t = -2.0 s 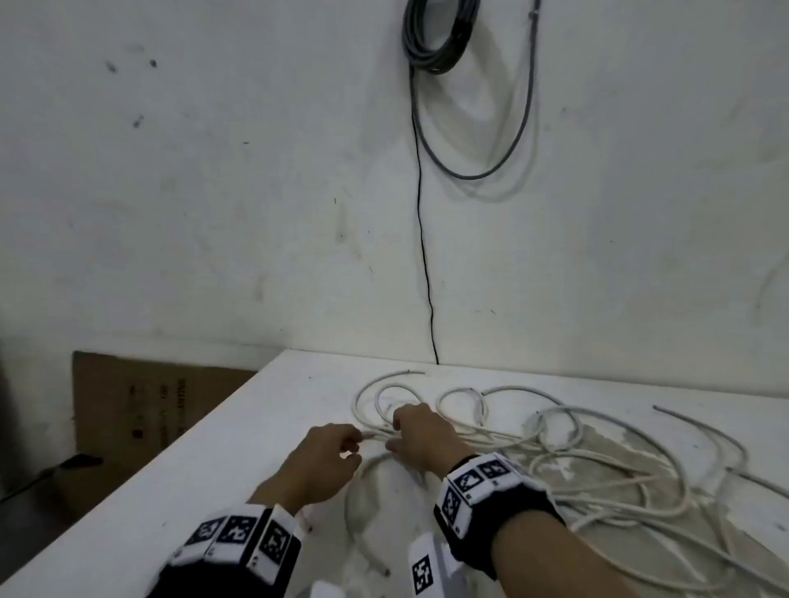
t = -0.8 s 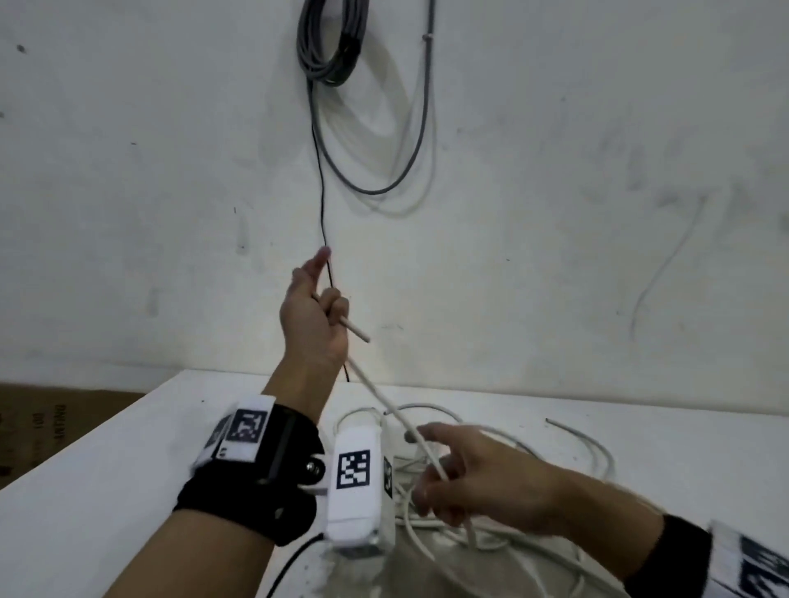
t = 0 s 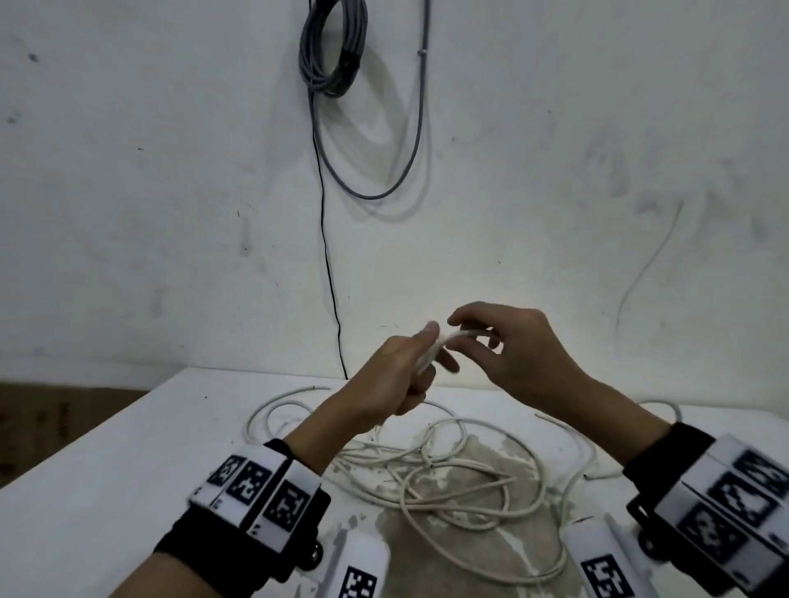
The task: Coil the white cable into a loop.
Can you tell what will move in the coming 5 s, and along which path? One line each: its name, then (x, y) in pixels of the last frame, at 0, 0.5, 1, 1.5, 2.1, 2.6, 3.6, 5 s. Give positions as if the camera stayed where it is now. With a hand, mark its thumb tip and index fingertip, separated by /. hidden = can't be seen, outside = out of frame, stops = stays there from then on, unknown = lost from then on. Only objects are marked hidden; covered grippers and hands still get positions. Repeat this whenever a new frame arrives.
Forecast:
white cable: (446, 340) (425, 371) (429, 355) (376, 293) (375, 317) (439, 401) (411, 376) (372, 355)
left hand: (435, 328)/(450, 370) (388, 336)/(400, 351) (366, 308)/(383, 351) (269, 265)/(286, 292) (455, 334)/(440, 337) (447, 348)/(437, 387) (383, 308)/(424, 319) (324, 276)/(336, 292)
right hand: (444, 342)/(450, 326) (450, 342)/(431, 346) (461, 323)/(446, 330) (503, 379)/(495, 373) (455, 409)/(424, 394) (460, 361)/(468, 361) (441, 393)/(431, 385) (414, 399)/(405, 404)

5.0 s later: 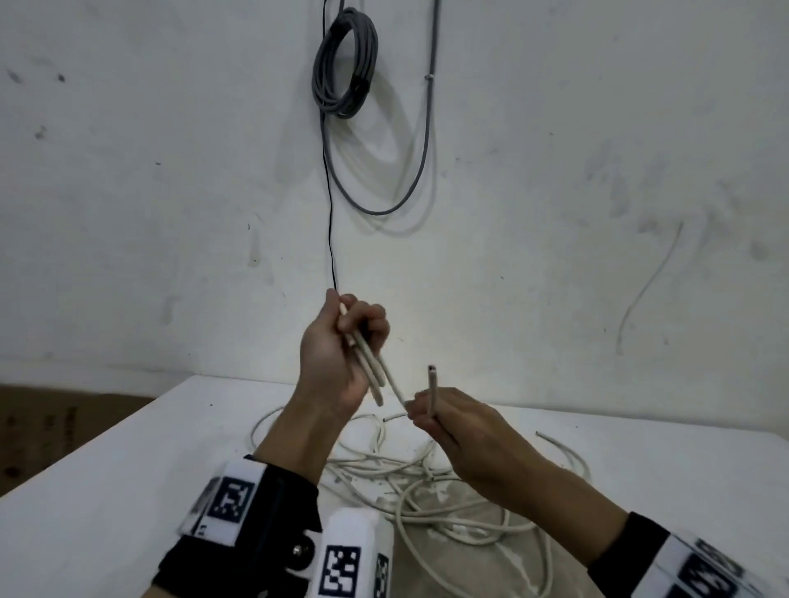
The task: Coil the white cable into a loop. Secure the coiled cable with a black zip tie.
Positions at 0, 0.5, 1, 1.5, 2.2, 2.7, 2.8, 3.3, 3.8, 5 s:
white cable: (376, 367) (403, 365) (443, 458) (440, 458) (454, 461) (481, 420) (485, 406) (481, 426) (483, 449) outside
left hand: (332, 290)/(343, 306) (392, 307)/(427, 343) unknown
right hand: (415, 411)/(407, 416) (403, 397)/(400, 439) (453, 360)/(434, 373) (439, 383)/(437, 390) (458, 365)/(457, 387) (497, 332)/(481, 371) (515, 325)/(490, 361) (499, 360)/(480, 373) (485, 392)/(483, 406) outside

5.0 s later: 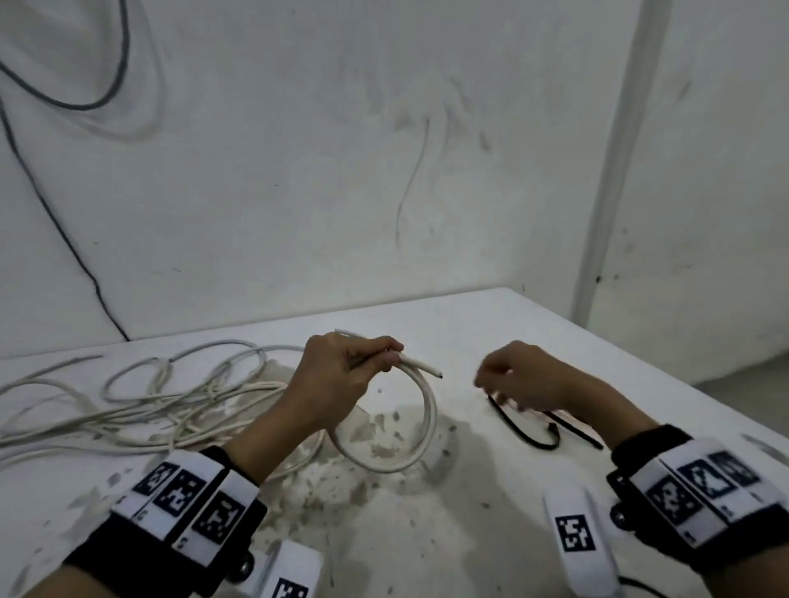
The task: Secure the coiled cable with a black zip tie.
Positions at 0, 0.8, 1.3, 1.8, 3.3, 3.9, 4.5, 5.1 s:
white cable: (385, 413) (368, 430) (276, 412) (241, 405) (223, 367) (224, 379) (224, 380) (214, 388)
black zip tie: (518, 429) (398, 391) (291, 352) (231, 330) (237, 304) (215, 317) stops
left hand: (395, 354)/(403, 345) (378, 363)/(389, 352) (277, 336)/(286, 329) (223, 328)/(239, 331) (204, 299)/(217, 299) (196, 298)/(209, 297) (204, 301)/(218, 297) (211, 299)/(224, 302)
right hand: (480, 374)/(479, 393) (417, 349)/(410, 349) (295, 330)/(280, 343) (231, 329)/(203, 333) (224, 263)/(219, 278) (213, 300)/(200, 304) (220, 303)/(209, 324) (220, 294)/(227, 325)

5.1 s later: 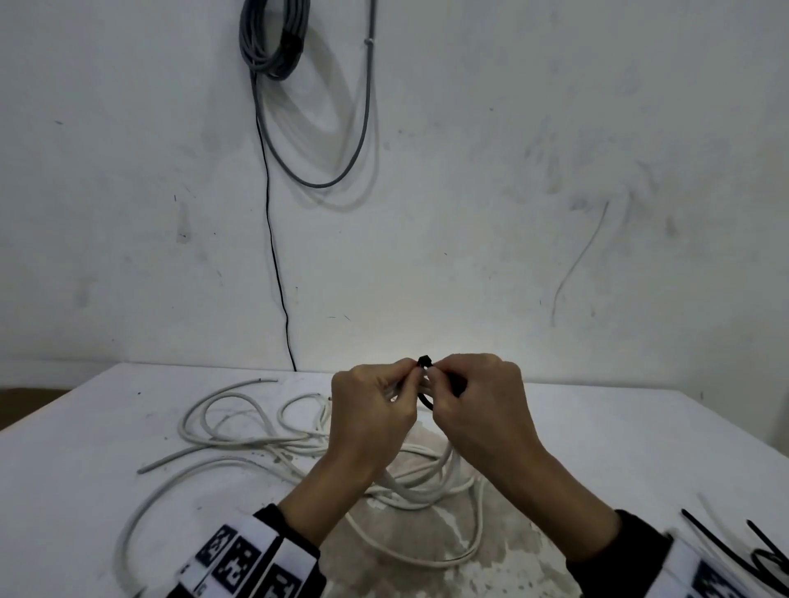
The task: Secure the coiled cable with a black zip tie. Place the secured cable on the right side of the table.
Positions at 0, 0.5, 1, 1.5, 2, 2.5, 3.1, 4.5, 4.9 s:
white cable: (414, 456) (415, 460) (426, 459) (429, 463) (428, 452) (419, 450) (428, 468) (446, 384) hidden
black zip tie: (425, 380) (438, 408) (456, 369) (465, 365) (463, 347) (445, 359) (471, 363) (473, 317) hidden
left hand: (421, 367)/(432, 372) (435, 389)/(447, 391) (441, 375)/(450, 374) (450, 380)/(463, 374) (432, 364)/(449, 366) (419, 367)/(435, 375) (438, 387)/(456, 387) (381, 326)/(402, 342) unknown
right hand: (432, 365)/(432, 395) (434, 376)/(431, 376) (463, 314)/(458, 339) (465, 298)/(473, 315) (488, 281)/(485, 293) (463, 302)/(473, 322) (500, 295)/(505, 315) (488, 382)/(474, 404) unknown

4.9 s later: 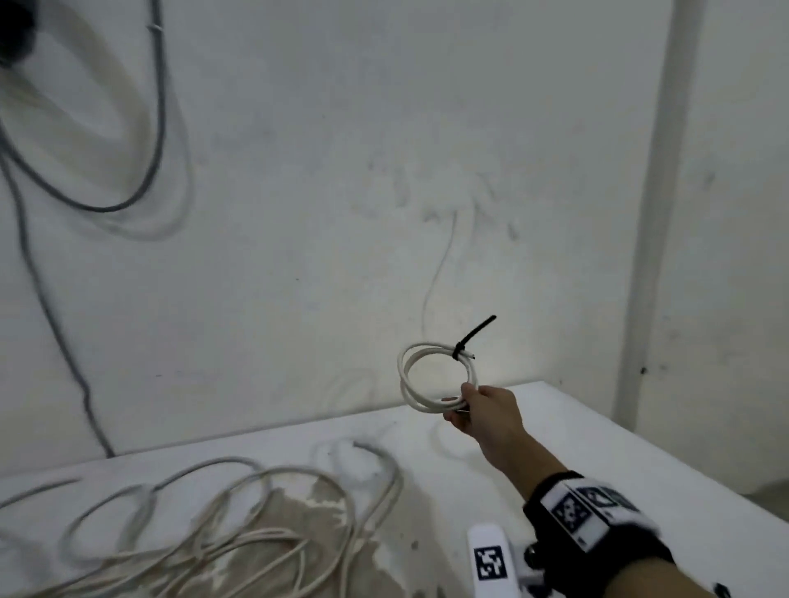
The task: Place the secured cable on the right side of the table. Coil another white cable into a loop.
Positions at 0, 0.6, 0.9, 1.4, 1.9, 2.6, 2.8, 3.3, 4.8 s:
white cable: outside outside outside outside outside (10, 436) (16, 450) (63, 519) (116, 430)

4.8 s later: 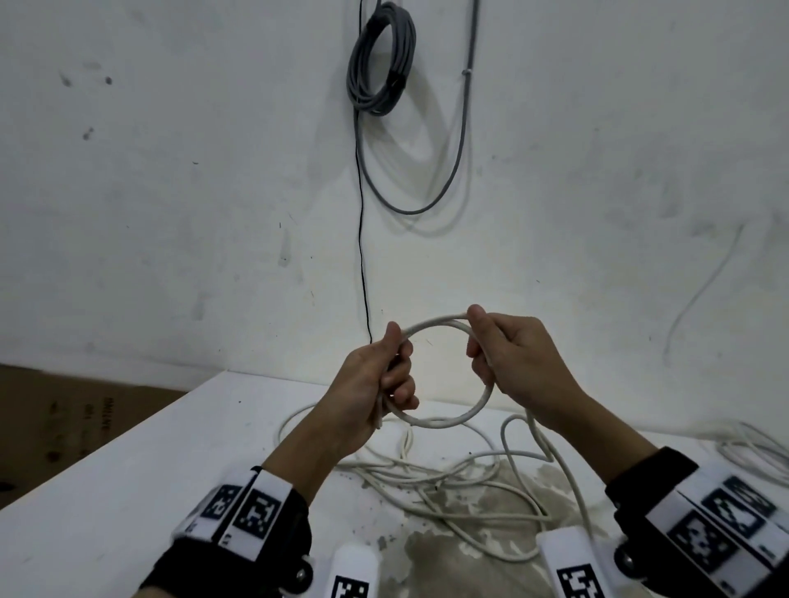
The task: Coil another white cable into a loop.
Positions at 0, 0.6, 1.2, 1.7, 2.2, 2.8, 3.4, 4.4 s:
white cable: (440, 371) (414, 346) (373, 325) (369, 297) (362, 322) (427, 371) (428, 390) (405, 328)
left hand: (397, 320)/(408, 356) (347, 297)/(358, 334) (334, 262)/(364, 285) (422, 306)/(398, 320) (414, 330)/(393, 324) (406, 305)/(399, 335) (413, 324)/(418, 352) (347, 289)/(358, 298)
right hand: (473, 304)/(471, 355) (471, 341)/(466, 333) (431, 388)/(411, 377) (444, 391)/(444, 392) (495, 321)/(491, 315) (477, 346)/(441, 356) (445, 342)/(453, 370) (447, 408)/(434, 384)

